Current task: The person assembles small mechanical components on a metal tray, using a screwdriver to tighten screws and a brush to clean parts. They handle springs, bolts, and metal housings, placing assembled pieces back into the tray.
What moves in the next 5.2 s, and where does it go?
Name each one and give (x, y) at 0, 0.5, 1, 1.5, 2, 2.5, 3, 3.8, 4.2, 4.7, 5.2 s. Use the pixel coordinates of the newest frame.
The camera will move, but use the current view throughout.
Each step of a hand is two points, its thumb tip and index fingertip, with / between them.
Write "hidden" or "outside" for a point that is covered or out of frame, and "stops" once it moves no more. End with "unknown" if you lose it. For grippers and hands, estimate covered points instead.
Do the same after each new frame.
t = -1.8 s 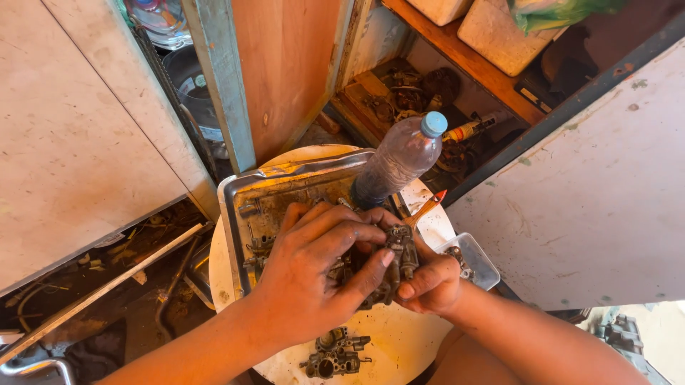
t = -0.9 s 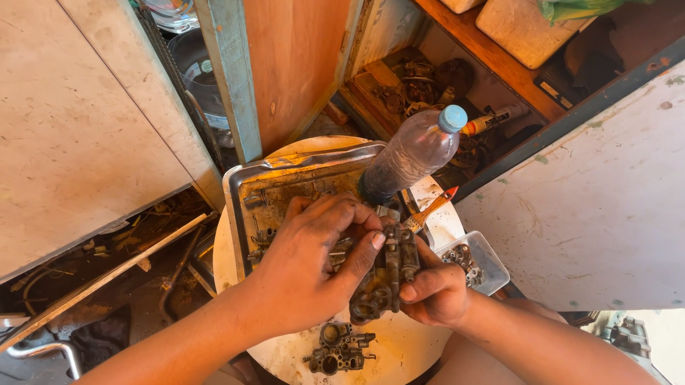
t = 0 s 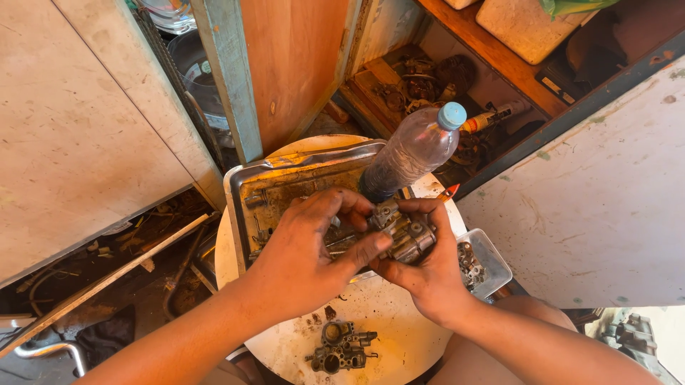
grimy metal carburetor body: (402, 233) (399, 232) (405, 236) (393, 232) (388, 228) (385, 229) (391, 215) (401, 227) (416, 240) (428, 279) (449, 297)
small metal plunger with spring: (380, 217) (377, 221) (374, 238) (363, 233) (358, 227) (330, 206) (307, 189) (309, 210) (311, 227) (347, 268) (346, 273)
left hand: (385, 240)/(369, 216) (376, 228)/(371, 217) (384, 257)/(380, 230) (360, 240)/(360, 232) (355, 230)/(347, 221) (338, 209)/(337, 216) (318, 197)/(325, 184) (314, 203)/(322, 213) (296, 217)/(332, 237) (343, 280)/(353, 262) (346, 289)/(353, 261)
right hand: (375, 261)/(399, 214) (376, 258)/(411, 216) (381, 264)/(413, 217) (382, 255)/(402, 208) (383, 251)/(395, 206) (383, 248)/(392, 203) (376, 241)/(394, 198) (388, 258)/(405, 204) (403, 273)/(427, 222) (415, 317)/(436, 250) (460, 335)/(464, 268)

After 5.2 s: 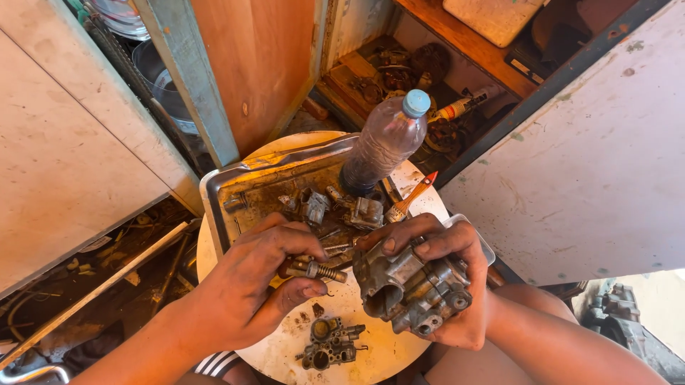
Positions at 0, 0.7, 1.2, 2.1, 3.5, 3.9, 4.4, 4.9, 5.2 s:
grimy metal carburetor body: (412, 284) (396, 275) (383, 266) (381, 236) (373, 254) (369, 255) (369, 255) (375, 251) (371, 243)
small metal plunger with spring: (312, 269) (325, 267) (320, 244) (344, 253) (340, 270) (337, 275) hidden hidden hidden
left hand: (312, 286)/(320, 257) (313, 268)/(321, 281) (303, 234)/(315, 280) (332, 266)/(338, 232) (348, 286)/(315, 277) (350, 293)/(316, 281) (348, 279)/(317, 288) (339, 259)/(337, 261) (343, 245)/(327, 256)
right hand: (425, 321)/(424, 254) (393, 311)/(395, 240) (373, 305)/(383, 235) (373, 282)/(383, 208) (362, 292)/(368, 229) (354, 290)/(363, 231) (360, 294)/(363, 230) (363, 289)/(368, 228) (360, 284)/(367, 221)

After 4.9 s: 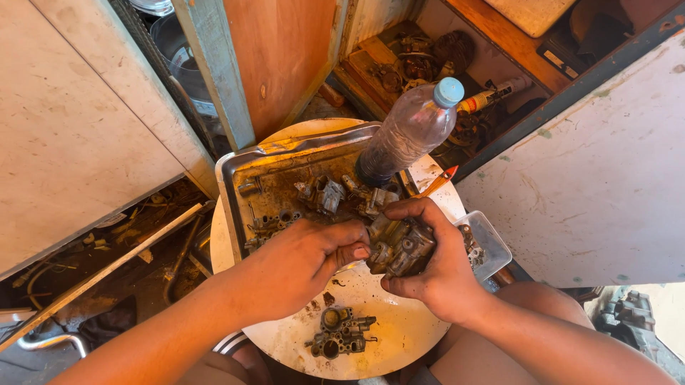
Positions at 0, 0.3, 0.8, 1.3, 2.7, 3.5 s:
grimy metal carburetor body: (399, 245) (397, 237) (396, 233) (392, 237) stops
left hand: (365, 251)/(360, 253) (371, 237)/(352, 248) (369, 234)/(355, 246) (366, 236)/(330, 259) (367, 241)/(344, 250) (346, 210)/(333, 253)
right hand: (384, 283)/(392, 220) (382, 278)/(391, 214) (374, 269)/(392, 209) stops

